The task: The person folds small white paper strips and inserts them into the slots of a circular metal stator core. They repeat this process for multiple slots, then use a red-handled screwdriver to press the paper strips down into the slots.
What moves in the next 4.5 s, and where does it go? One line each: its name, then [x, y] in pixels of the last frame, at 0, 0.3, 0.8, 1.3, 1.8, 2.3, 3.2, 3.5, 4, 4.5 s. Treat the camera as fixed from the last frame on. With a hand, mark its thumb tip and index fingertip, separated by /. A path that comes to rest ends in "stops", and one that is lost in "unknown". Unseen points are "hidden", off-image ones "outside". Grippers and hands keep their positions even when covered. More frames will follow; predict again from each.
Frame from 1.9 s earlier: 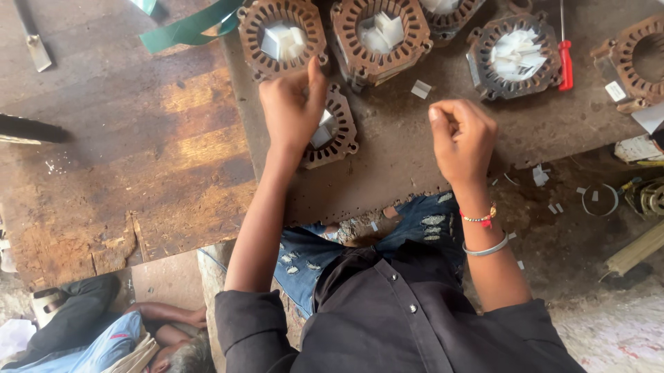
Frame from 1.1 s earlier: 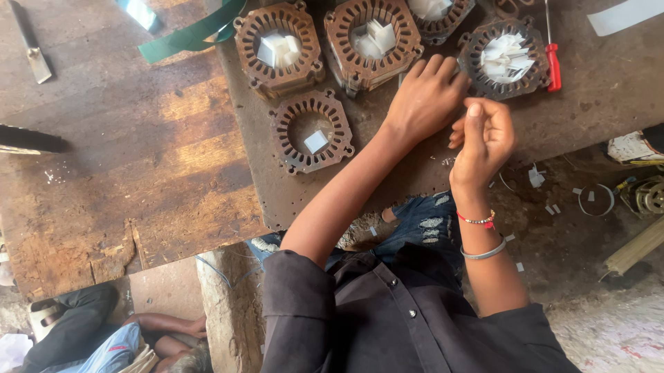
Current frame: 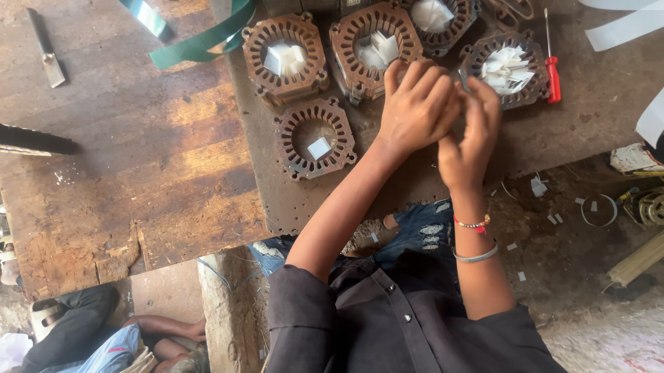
red-handled screwdriver: [552, 64] [552, 64] [552, 64] [552, 64] [552, 64] [552, 64] [552, 64] [552, 64] [542, 66] [557, 87]
bunch of white paper pieces: hidden [433, 100] [408, 93] [409, 95] [414, 96] [416, 89] [422, 85] stops
small white paper strip: [319, 148] [319, 148] [315, 148] [311, 148] [315, 147] [336, 151] [377, 158] [377, 158] [374, 166] [371, 176]
left hand: [456, 93]/[446, 85] [434, 89]/[430, 82] [322, 136]/[317, 133] [325, 140]/[320, 137] [329, 145]/[324, 132] [314, 144]/[312, 133] [387, 173]/[382, 154] [378, 181]/[380, 158] [387, 197]/[380, 170] [382, 201]/[384, 176]
right hand: [447, 126]/[457, 90] [408, 129]/[435, 80] [402, 108]/[420, 74] [397, 113]/[421, 71] [393, 139]/[395, 98] [387, 143]/[388, 107] [392, 154]/[397, 113] [523, 128]/[513, 114] [549, 78]/[557, 79] [557, 105]/[557, 94]

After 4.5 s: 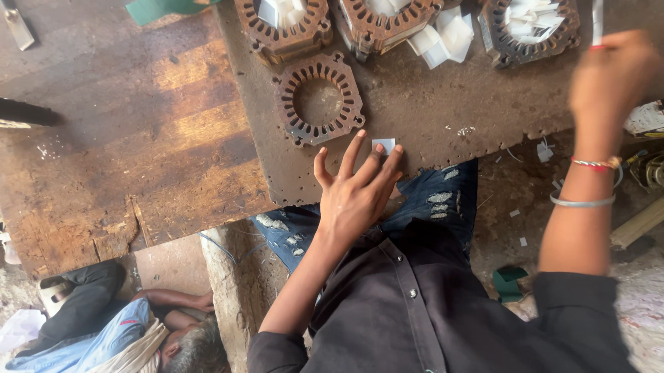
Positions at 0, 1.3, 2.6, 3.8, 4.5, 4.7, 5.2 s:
red-handled screwdriver: [598, 41] [436, 160] [405, 159] [383, 153] [468, 136] stops
small white paper strip: [383, 146] [388, 164] hidden [371, 156] [335, 102] [322, 83] [322, 83]
left hand: [395, 174]/[398, 146] [382, 191]/[395, 166] [369, 203]/[388, 175] [368, 190]/[374, 163] [341, 140]/[354, 131] [338, 89]/[346, 60] [401, 86]/[408, 64]
right hand: [594, 63]/[595, 50] [439, 165]/[408, 141] [432, 186]/[408, 160] [422, 174]/[395, 152] [471, 123]/[470, 102] [472, 124]/[471, 103] [471, 127]/[465, 110]

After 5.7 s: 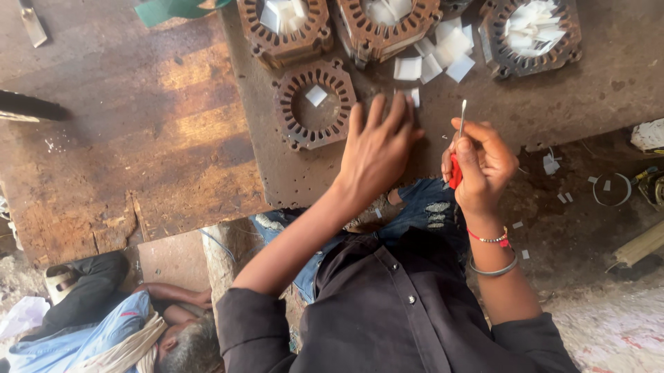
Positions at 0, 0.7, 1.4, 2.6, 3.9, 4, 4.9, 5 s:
red-handled screwdriver: [459, 150] [400, 166] [404, 206] [391, 178] [453, 150] [414, 139] [396, 168] [397, 180]
small white paper strip: [414, 97] [383, 160] [386, 158] [376, 163] [305, 109] stops
small white paper strip: [430, 68] [430, 68] [430, 68] [430, 68] [390, 142] [386, 151] [380, 151] [381, 157]
left hand: [417, 134]/[408, 100] [387, 195]/[387, 165] [377, 177]/[392, 162] [387, 192]/[376, 164] [401, 180]/[395, 148] [398, 190]/[392, 158] [395, 191]/[388, 150] [386, 181]/[385, 157]
right hand: [461, 139]/[453, 124] [438, 180]/[405, 162] [439, 212]/[413, 200] [425, 185]/[401, 174] [450, 141]/[441, 122] [436, 158]/[420, 136] [441, 179]/[404, 166] [442, 179]/[406, 176]

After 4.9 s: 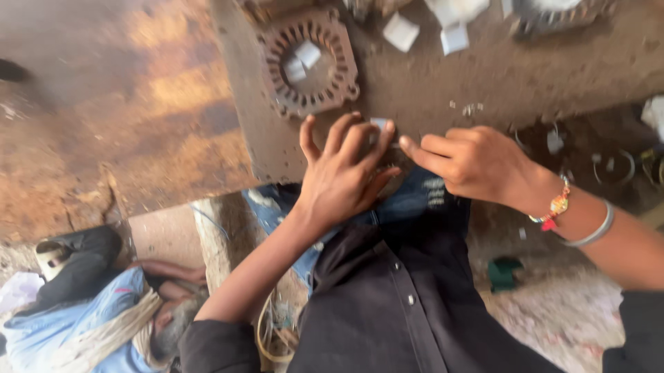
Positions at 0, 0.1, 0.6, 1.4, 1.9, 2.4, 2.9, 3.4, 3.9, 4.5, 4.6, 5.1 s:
red-handled screwdriver: [397, 145] [398, 158] [488, 137] [408, 128] [405, 134] [406, 135] [448, 124] [497, 110] [497, 115] [436, 128] [416, 134] [413, 134]
small white paper strip: [381, 126] [381, 133] [376, 134] [394, 135] [392, 137] [390, 139] [383, 154] [301, 62] stops
small white paper strip: hidden hidden hidden hidden hidden hidden hidden hidden hidden [391, 124] [394, 138] [394, 136]
small white paper strip: [400, 32] [400, 32] [400, 32] [400, 32] [400, 32] [400, 32] [400, 32] [400, 32] [410, 31] [396, 87] stops
left hand: [396, 170]/[389, 125] [386, 159]/[386, 133] [394, 159]/[392, 130] [382, 175]/[393, 135] [377, 175]/[398, 137] [375, 183]/[393, 146] [383, 178]/[396, 145] [344, 102]/[355, 50] [396, 69]/[408, 42] [400, 165]/[394, 125] [402, 175]/[399, 139] [383, 167]/[398, 142]
right hand: [446, 158]/[406, 142] [448, 157]/[409, 154] [492, 121]/[490, 99] [434, 145]/[414, 124] [444, 155]/[411, 129] [440, 158]/[414, 134] [449, 140]/[427, 135] [506, 100]/[494, 87] [504, 101]/[489, 91] [452, 141]/[438, 119] [445, 150]/[423, 128] [451, 155]/[421, 135]

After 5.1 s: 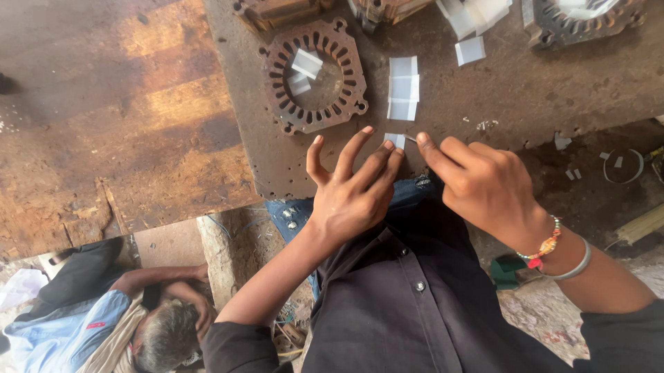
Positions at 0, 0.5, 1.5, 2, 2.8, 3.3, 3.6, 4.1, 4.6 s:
red-handled screwdriver: [413, 139] [407, 144] [395, 153] [487, 129] [460, 112] [421, 53] [439, 123] [405, 150] [404, 160]
small white paper strip: [394, 141] [389, 148] [382, 157] [351, 139] [290, 104] stops
small white paper strip: [402, 110] [402, 110] [402, 110] [402, 110] [400, 129] [392, 137] stops
small white paper strip: [404, 88] [404, 88] [404, 88] [404, 88] [404, 88] [400, 53] [400, 61] stops
left hand: [382, 172]/[398, 147] [380, 162]/[393, 148] [369, 182]/[383, 157] [322, 153]/[334, 157] [377, 162]/[390, 130] [384, 169]/[400, 135] [377, 174]/[399, 139] [391, 183]/[396, 149] [387, 170]/[394, 138]
right hand: [453, 160]/[421, 140] [431, 218]/[397, 215] [443, 174]/[407, 151] [490, 115]/[484, 98] [456, 116]/[447, 91] [408, 71]/[413, 32] [459, 152]/[437, 116] [443, 173]/[409, 153] [433, 174]/[414, 161]

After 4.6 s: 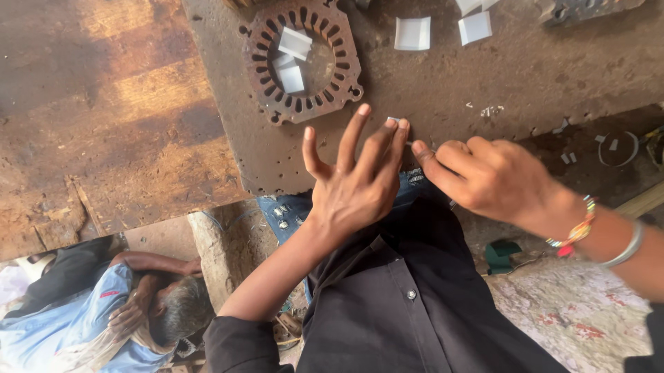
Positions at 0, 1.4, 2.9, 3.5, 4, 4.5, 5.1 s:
red-handled screwdriver: [409, 143] [406, 149] [420, 127] [407, 130] [409, 131] [412, 131] [407, 137]
small white paper strip: [394, 122] [388, 137] [322, 70] stops
small white paper strip: [412, 33] [412, 33] [397, 136] [388, 135] [403, 137] [394, 141] [392, 145]
left hand: [391, 155]/[399, 120] [383, 171]/[398, 129] [409, 180]/[412, 137] [382, 165]/[393, 135] [390, 148]/[408, 131] [387, 173]/[404, 143] [378, 173]/[392, 144]
right hand: [440, 158]/[420, 144] [438, 160]/[419, 149] [453, 142]/[426, 124] [438, 152]/[415, 132] [458, 213]/[427, 205] [448, 149]/[420, 131] [447, 159]/[417, 139]

